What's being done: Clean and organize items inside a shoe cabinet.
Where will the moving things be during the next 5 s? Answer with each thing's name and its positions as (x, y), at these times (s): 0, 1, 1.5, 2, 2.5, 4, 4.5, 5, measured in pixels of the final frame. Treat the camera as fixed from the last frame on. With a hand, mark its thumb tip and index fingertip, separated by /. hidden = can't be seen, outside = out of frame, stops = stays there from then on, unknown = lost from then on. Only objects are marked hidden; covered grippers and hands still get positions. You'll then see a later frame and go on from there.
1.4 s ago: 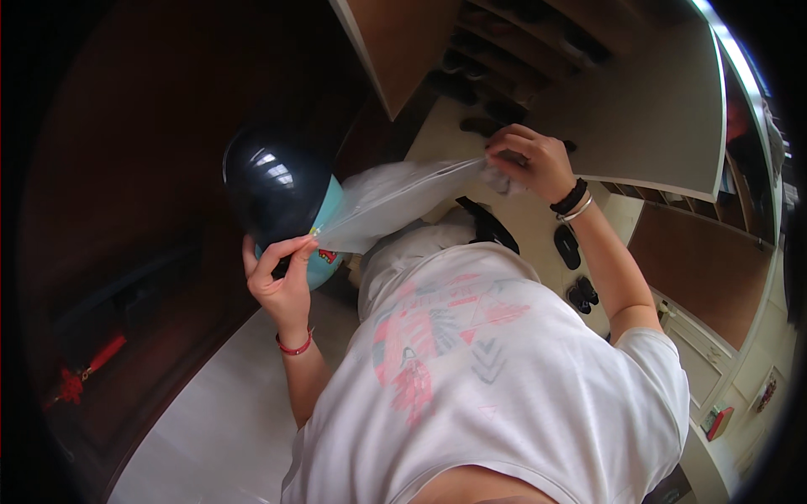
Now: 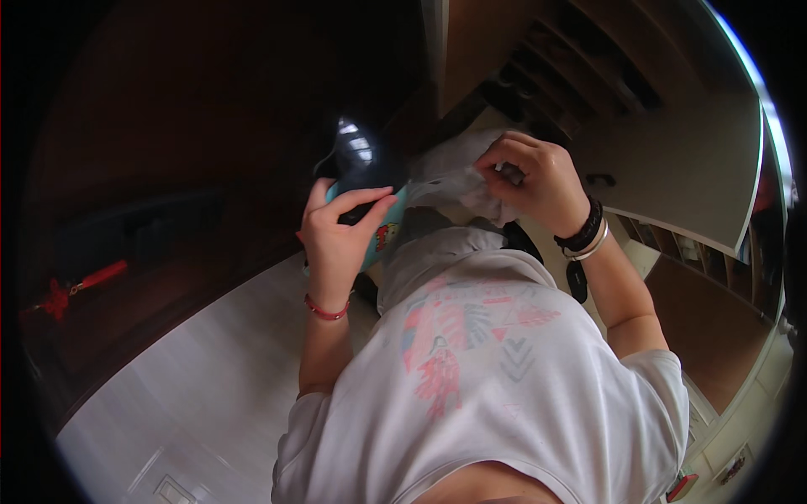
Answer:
turquoise helmet with dark visor: (361, 186) (422, 172) (454, 157) (435, 163) (426, 164) (441, 151) (430, 163) (433, 149)
translucent plastic zip bag: (451, 179) (507, 239) (498, 234) (494, 243) (494, 247) (503, 233) (503, 238) (491, 224)
left hand: (388, 204)/(383, 187) (480, 219)/(487, 211) (483, 210)/(484, 201) (477, 218)/(481, 214) (473, 228)/(479, 225) (485, 221)/(481, 206) (482, 219)/(485, 209) (479, 201)/(469, 187)
right hand: (493, 178)/(490, 167) (512, 222)/(510, 216) (502, 207)/(504, 197) (503, 223)/(500, 219) (501, 229)/(503, 226) (504, 210)/(502, 204) (511, 218)/(508, 214) (501, 198)/(499, 192)

